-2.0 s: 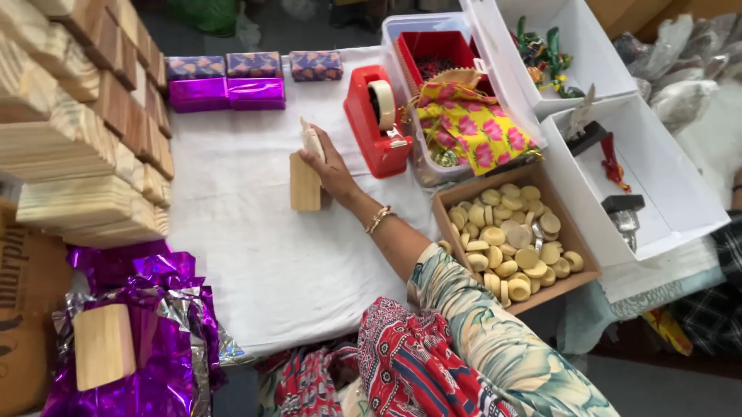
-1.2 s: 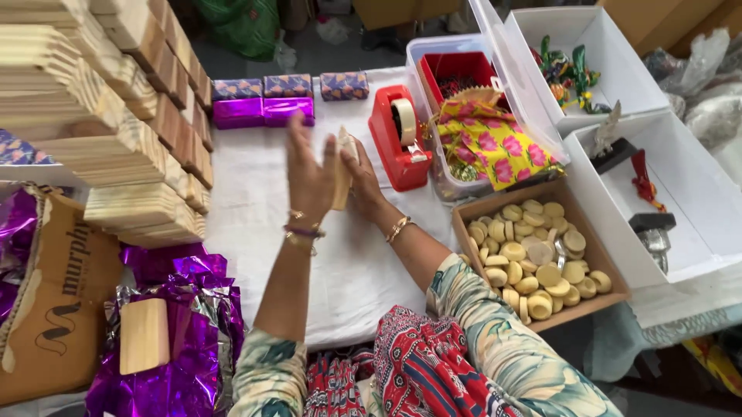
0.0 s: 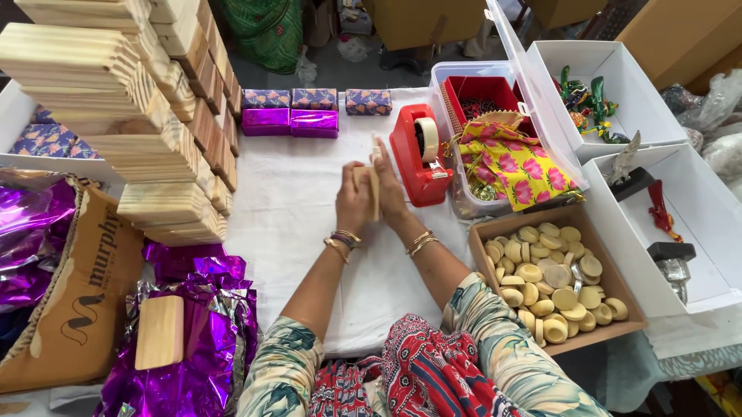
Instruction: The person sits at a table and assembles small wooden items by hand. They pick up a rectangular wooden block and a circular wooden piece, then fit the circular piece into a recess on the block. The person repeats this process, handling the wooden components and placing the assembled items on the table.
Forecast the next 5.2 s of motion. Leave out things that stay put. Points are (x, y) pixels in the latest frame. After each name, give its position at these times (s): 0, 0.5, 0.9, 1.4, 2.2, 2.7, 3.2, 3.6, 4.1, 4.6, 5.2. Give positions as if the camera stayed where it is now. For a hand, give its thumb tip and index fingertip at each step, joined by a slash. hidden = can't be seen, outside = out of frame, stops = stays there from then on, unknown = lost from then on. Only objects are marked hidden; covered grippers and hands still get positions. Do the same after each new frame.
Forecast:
wooden block with round recesses: (370, 192) (371, 196) (321, 176) (322, 176) (373, 197) (367, 194) (356, 181) (318, 179) (342, 179) (363, 188) (361, 181)
flat wooden lid: (364, 190) (366, 194) (317, 176) (316, 176) (367, 195) (362, 193) (352, 181) (313, 178) (337, 179) (359, 188) (357, 180)
small whitish piece of sandpaper: (376, 156) (374, 162) (329, 181) (333, 182) (379, 159) (369, 163) (361, 170) (331, 190) (348, 175) (361, 155) (365, 158)
left hand: (361, 170)/(357, 165) (357, 173)/(352, 167) (307, 163)/(305, 155) (302, 163)/(307, 156) (363, 174)/(359, 169) (350, 170)/(348, 166) (341, 174)/(336, 163) (304, 163)/(305, 158) (323, 167)/(325, 162) (347, 168)/(353, 162) (352, 164)/(338, 152)
right hand: (376, 160)/(373, 140) (362, 167)/(367, 145) (332, 190)/(334, 162) (334, 192)/(337, 163) (370, 163)/(375, 140) (357, 175)/(365, 145) (346, 186)/(359, 151) (332, 199)/(338, 164) (353, 179)/(356, 155) (373, 168)/(359, 159) (373, 170)/(367, 148)

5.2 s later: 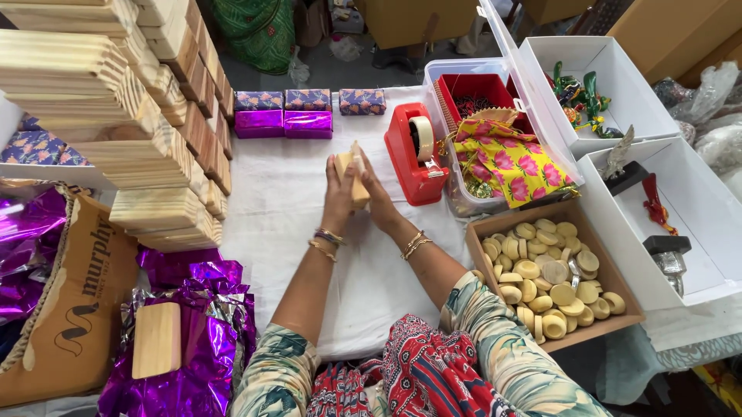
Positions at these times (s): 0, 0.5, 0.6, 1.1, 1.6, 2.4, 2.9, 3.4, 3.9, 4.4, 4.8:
wooden block with round recesses: (354, 181) (362, 190) (341, 177) (337, 179) (343, 177) (324, 170) (322, 169) (333, 176) (334, 177) (363, 182) (348, 180)
flat wooden lid: (349, 180) (358, 188) hidden hidden hidden (317, 168) (316, 169) (328, 176) (330, 177) (357, 182) (342, 178)
small whitish piece of sandpaper: (356, 158) (365, 156) (364, 157) (355, 163) (346, 169) (338, 191) (336, 179) (347, 172) (347, 171) (366, 149) (357, 156)
left hand: (344, 164)/(330, 152) (356, 170)/(353, 157) (347, 168)/(339, 151) (337, 167)/(339, 157) (333, 164)/(340, 157) (323, 159)/(320, 166) (308, 159)/(306, 152) (322, 162)/(327, 153) (319, 166)/(315, 158) (344, 165)/(341, 164) (344, 163)/(346, 171)
right hand: (365, 170)/(358, 147) (365, 164)/(371, 134) (349, 175)/(357, 143) (338, 184)/(351, 145) (345, 180)/(355, 142) (344, 175)/(339, 154) (340, 177)/(339, 158) (353, 169)/(347, 157) (354, 169)/(352, 155) (378, 154)/(353, 146) (359, 167)/(358, 148)

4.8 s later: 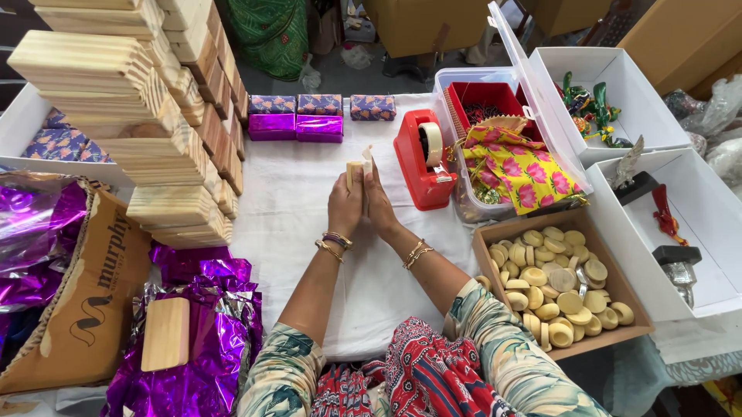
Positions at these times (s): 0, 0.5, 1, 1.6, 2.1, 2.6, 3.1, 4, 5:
wooden block with round recesses: (358, 185) (366, 191) (365, 190) (356, 191) (339, 187) (318, 183) (342, 189) stops
flat wooden lid: (352, 183) (361, 190) (359, 188) (350, 187) (333, 184) (312, 181) (338, 187) stops
small whitish piece of sandpaper: (368, 162) (372, 160) (372, 159) (362, 163) (346, 178) (336, 192) (349, 179) (353, 179) (353, 188)
left hand: (355, 169)/(356, 176) (352, 174)/(358, 179) (370, 175)/(356, 179) (351, 172)/(347, 166) (330, 167)/(327, 166) (313, 166)/(311, 163) (332, 169)/(332, 167) (339, 172)/(336, 168) (336, 170)/(337, 174)
right hand: (370, 173)/(369, 155) (372, 167)/(374, 143) (372, 166)/(373, 146) (362, 173)/(356, 158) (346, 182)/(339, 168) (338, 189)/(337, 169) (353, 179)/(352, 163) (351, 181)/(345, 167) (358, 177)/(351, 164)

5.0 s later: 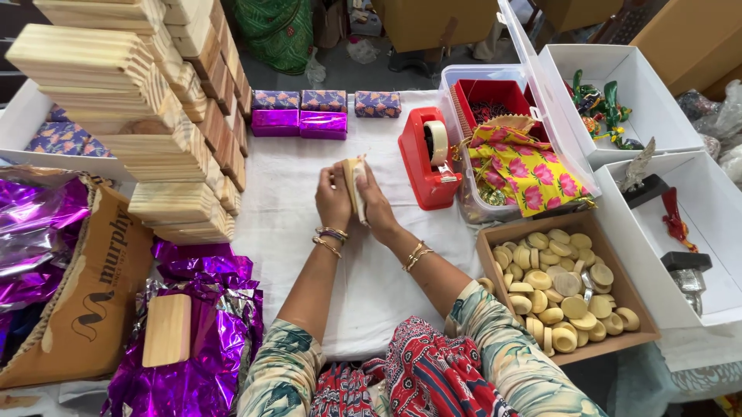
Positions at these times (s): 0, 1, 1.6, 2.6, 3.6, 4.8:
wooden block with round recesses: (352, 188) (387, 195) (379, 191) (357, 180) (360, 186) (383, 191)
flat wooden lid: (348, 188) (382, 192) (375, 189) (352, 177) (355, 185) (378, 190)
small whitish piece of sandpaper: (359, 185) (396, 153) (389, 162) (365, 173) (367, 172) (385, 168)
left hand: (343, 167)/(344, 171) (385, 172)/(387, 177) (387, 180)/(383, 180) (356, 163)/(353, 159) (357, 169)/(348, 166) (372, 173)/(371, 171)
right hand: (366, 174)/(358, 161) (400, 159)/(400, 139) (395, 170)/(391, 155) (361, 186)/(371, 156) (363, 181)/(368, 160) (386, 173)/(377, 162)

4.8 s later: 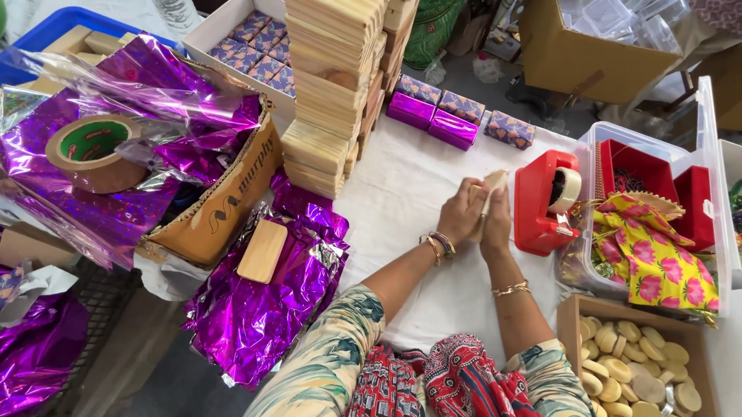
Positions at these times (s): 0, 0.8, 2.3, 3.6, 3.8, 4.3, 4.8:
wooden block with round recesses: (481, 206) (483, 198) (477, 195) (478, 196) (476, 200) (468, 175) (487, 196)
flat wooden lid: (477, 203) (481, 201) (477, 197) (478, 198) (476, 199) (465, 172) (483, 193)
small whitish piece of sandpaper: (494, 185) (508, 190) (456, 191) (460, 192) (500, 197) (470, 189) (511, 179)
left hand: (479, 185)/(476, 182) (481, 205)/(474, 179) (461, 203)/(459, 192) (464, 208)/(458, 190) (472, 216)/(471, 189) (466, 171)/(463, 160) (481, 185)/(476, 164)
right hand: (494, 189)/(487, 176) (511, 185)/(502, 191) (465, 200)/(472, 177) (468, 194)/(473, 177) (504, 187)/(503, 179) (491, 187)/(494, 166) (514, 193)/(505, 173)

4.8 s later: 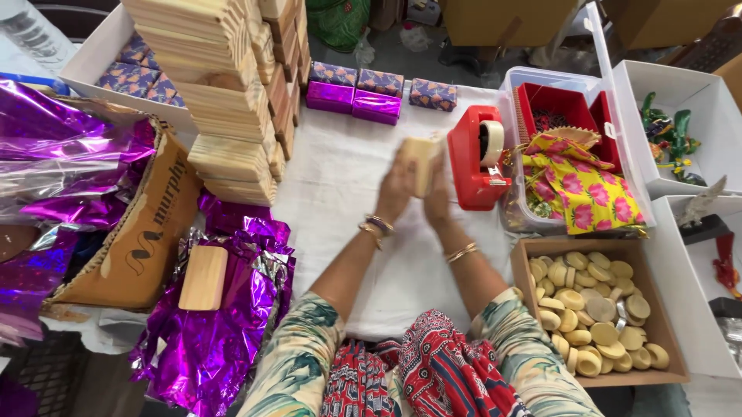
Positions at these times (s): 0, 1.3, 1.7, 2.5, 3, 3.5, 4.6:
wooden block with round recesses: (421, 167) (440, 181) (400, 152) (428, 153) (391, 185) (377, 196) (391, 180)
flat wooden lid: (415, 164) (435, 179) (395, 149) (386, 144) (353, 144) (362, 130) (400, 139)
small whitish piece of sandpaper: (437, 145) (453, 153) (410, 146) (462, 149) (418, 164) (383, 183) (398, 198)
left hand: (410, 157)/(402, 138) (430, 167)/(437, 182) (401, 149)/(412, 153) (398, 146)/(380, 131) (392, 146)/(377, 128) (383, 139)/(383, 146) (411, 159)/(400, 151)
right hand: (442, 158)/(431, 141) (472, 147)/(449, 149) (415, 163)/(419, 148) (443, 158)/(472, 146) (412, 169)/(411, 154) (382, 189)/(384, 179) (392, 176)/(384, 171)

